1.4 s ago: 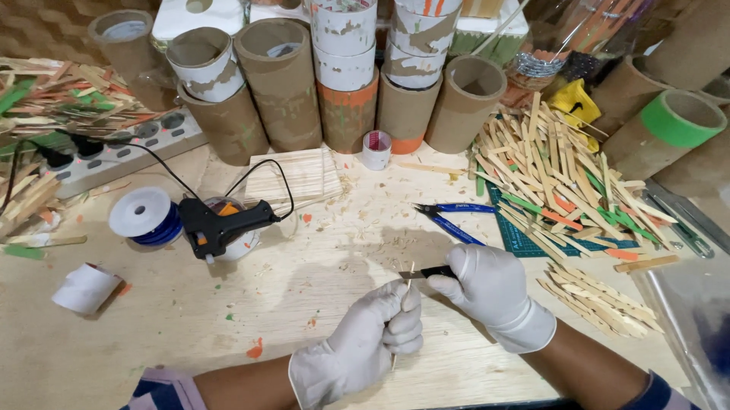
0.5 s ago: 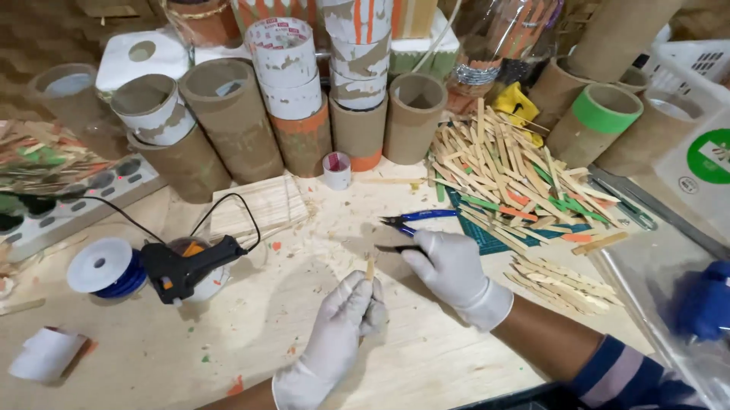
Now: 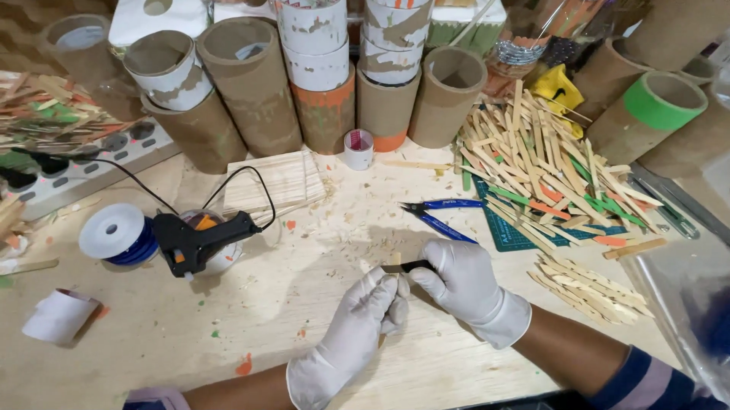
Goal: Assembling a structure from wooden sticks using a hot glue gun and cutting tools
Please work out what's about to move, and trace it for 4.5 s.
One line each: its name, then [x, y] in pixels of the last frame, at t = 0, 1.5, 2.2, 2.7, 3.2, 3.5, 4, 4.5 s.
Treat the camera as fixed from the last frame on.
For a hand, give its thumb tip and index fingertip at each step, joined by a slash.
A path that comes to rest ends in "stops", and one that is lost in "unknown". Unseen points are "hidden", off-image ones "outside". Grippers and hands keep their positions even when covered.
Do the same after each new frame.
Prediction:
black utility knife: [415, 265] [426, 239] [442, 224] [429, 235] [410, 258] [411, 263] [419, 281] [440, 237]
pointed wooden craft stick: [392, 279] [375, 272] [367, 268] [376, 272] [382, 284] [388, 291] [397, 313] [383, 287]
left hand: [393, 277]/[402, 295] [371, 252]/[393, 265] [366, 249]/[379, 261] [379, 262]/[396, 267] [387, 266]/[399, 279] [389, 272]/[402, 287] [395, 295]/[396, 320] [384, 270]/[397, 283]
right hand: [415, 273]/[426, 264] [425, 248]/[436, 244] [442, 236]/[427, 240] [431, 252]/[424, 257] [423, 267]/[413, 251] [419, 272]/[423, 264] [425, 291]/[445, 270] [442, 244]/[456, 243]

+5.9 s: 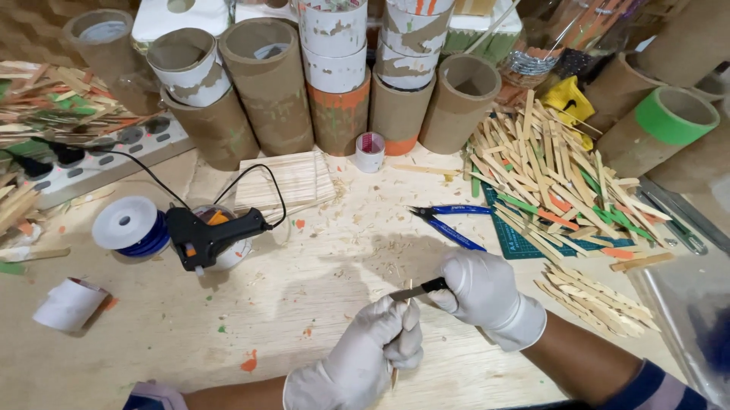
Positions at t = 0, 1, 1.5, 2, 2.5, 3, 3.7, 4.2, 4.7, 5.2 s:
black utility knife: [429, 286] [450, 227] [445, 251] [429, 272] [429, 286] [450, 241] [444, 254] [429, 275] [426, 282] [424, 285]
pointed wooden craft stick: [403, 322] [390, 289] [393, 291] [398, 297] [403, 323] [399, 312] [394, 296] [397, 301] [398, 310] [400, 316]
left hand: [402, 301]/[402, 331] [392, 267]/[415, 286] [404, 281]/[411, 282] [408, 286]/[415, 289] [410, 302]/[414, 313] [408, 292]/[416, 305] [392, 274]/[413, 284] [400, 287]/[406, 276] [405, 293]/[411, 287] [406, 297]/[408, 299]
right hand: [432, 292]/[449, 273] [452, 231]/[460, 226] [447, 256]/[461, 257] [434, 276]/[458, 276] [429, 293]/[451, 272] [451, 247]/[461, 242] [446, 260]/[459, 262] [436, 282]/[452, 278] [431, 287]/[443, 275] [427, 292]/[442, 276]

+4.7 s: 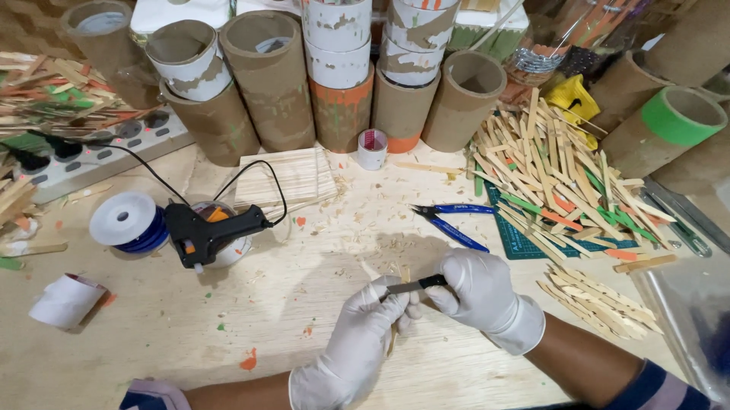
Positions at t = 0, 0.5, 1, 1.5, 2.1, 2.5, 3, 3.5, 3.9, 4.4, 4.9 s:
black utility knife: [427, 282] [424, 285] [461, 225] [460, 230] [454, 269] [441, 260] [427, 279] [512, 199] [462, 227] [459, 243] [443, 275]
pointed wooden craft stick: [398, 310] [399, 316] [420, 343] [397, 303] [413, 291] [399, 291] [403, 302] [416, 350] [394, 282] [384, 247] [386, 244]
left hand: [405, 294]/[411, 287] [406, 298]/[408, 299] [421, 331]/[424, 334] [405, 287]/[413, 281] [417, 288]/[427, 287] [408, 278]/[414, 278] [406, 289]/[417, 292] [432, 339]/[437, 351] [393, 264]/[394, 260] [369, 232]/[369, 229] [367, 232]/[367, 230]
right hand: [431, 287]/[444, 275] [427, 293]/[443, 277] [453, 249]/[461, 243] [466, 235]/[473, 236] [427, 276]/[429, 267] [449, 270]/[443, 262] [431, 285]/[454, 283] [512, 204]/[516, 212] [464, 230]/[468, 231] [446, 254]/[454, 238] [433, 264]/[436, 259]

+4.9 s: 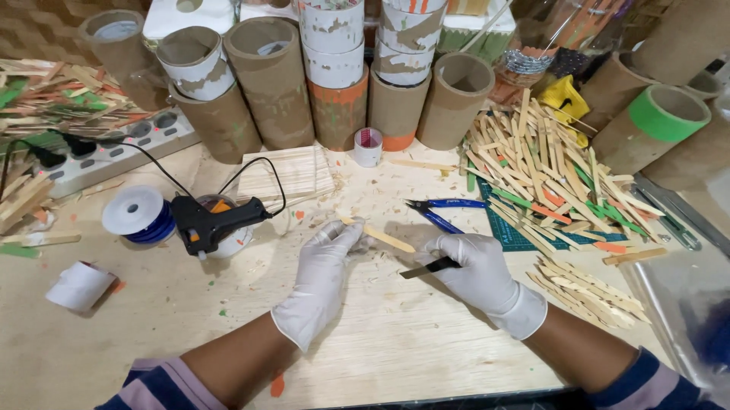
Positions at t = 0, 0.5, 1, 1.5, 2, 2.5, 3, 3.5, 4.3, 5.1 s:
black utility knife: [436, 265] [453, 242] [436, 247] [449, 236] [499, 217] [523, 211] hidden hidden hidden [425, 224]
pointed wooden craft stick: [380, 236] [391, 224] [384, 232] [393, 232] [445, 205] [459, 184] [489, 233] [410, 292] stops
left hand: [362, 224]/[363, 223] [359, 222]/[360, 222] [342, 227]/[346, 224] [360, 238]/[364, 231] [371, 240]/[376, 224] [450, 363]/[472, 327] [385, 210]/[396, 192] [342, 206]/[349, 184] [353, 213]/[365, 198] [375, 221]/[371, 192]
right hand: [426, 255]/[428, 250] [437, 242]/[429, 230] [433, 237]/[438, 234] [442, 235]/[444, 225] [475, 209]/[477, 199] [501, 188]/[504, 184] [529, 223]/[528, 219] [505, 229]/[508, 221] [534, 194]/[545, 195] [397, 238]/[402, 234]

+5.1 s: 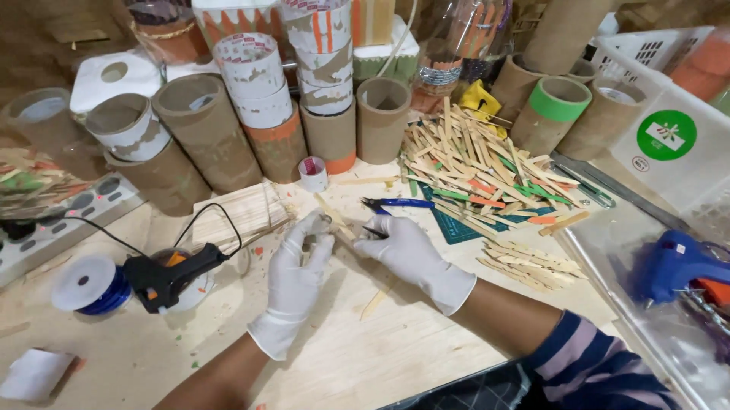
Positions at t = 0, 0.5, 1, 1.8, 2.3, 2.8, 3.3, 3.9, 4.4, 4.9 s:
black utility knife: [374, 231] [381, 223] [374, 213] [383, 217] [377, 241] [372, 251] [373, 254] [374, 256] [376, 260] [405, 196]
plain wooden craft stick: [336, 220] [321, 238] [324, 255] [342, 263] [344, 283] [351, 289] [351, 290] [351, 294] [354, 308] [351, 302]
left hand: [329, 239]/[320, 213] [322, 226]/[326, 231] [322, 235]/[333, 239] [345, 245]/[353, 242] [347, 263]/[359, 271] [351, 266]/[363, 274] [353, 267]/[365, 277] [354, 270]/[364, 281] [355, 277]/[355, 295] [357, 289]/[364, 312]
right hand: [352, 250]/[356, 245] [359, 236]/[367, 230] [388, 222]/[383, 214] [396, 225]/[400, 228] [380, 244]/[392, 250] [373, 255]/[394, 259] [372, 259]/[394, 259] [373, 262]/[396, 260] [377, 267]/[399, 251] [402, 198]/[423, 202]

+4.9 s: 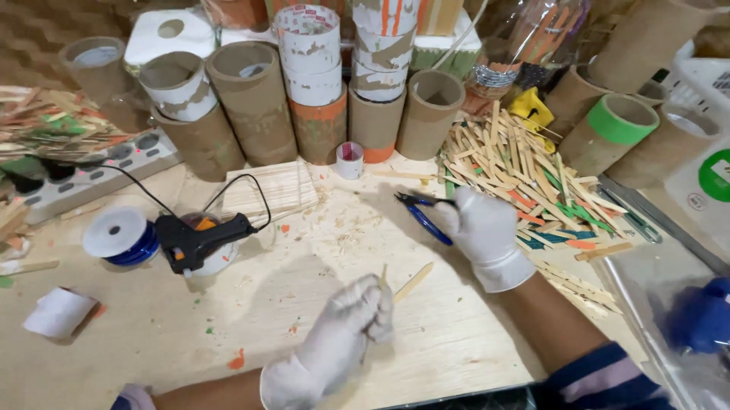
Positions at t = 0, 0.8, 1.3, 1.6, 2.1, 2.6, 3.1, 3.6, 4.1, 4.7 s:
black utility knife: [443, 203] [400, 252] [397, 257] [405, 262] [403, 253] [395, 264] [443, 211] [409, 260] [405, 266] [423, 227]
plain wooden craft stick: [375, 305] [370, 288] [373, 295] [381, 310] [372, 286] [382, 285] [391, 333] [376, 275] [382, 287] [380, 271]
left hand: [384, 293]/[388, 317] [371, 260]/[383, 272] [374, 263]/[382, 278] [384, 283]/[384, 305] [375, 263]/[386, 275] [381, 274]/[392, 285] [394, 310]/[401, 334] [378, 268]/[384, 281] [384, 279]/[393, 291] [376, 264]/[394, 270]
right hand: [439, 205]/[460, 212] [401, 259]/[426, 260] [396, 264]/[421, 262] [408, 258]/[429, 249] [406, 260]/[425, 263] [397, 270]/[414, 268] [434, 218]/[446, 223] [415, 265]/[425, 260] [408, 273]/[423, 262] [427, 230]/[434, 238]

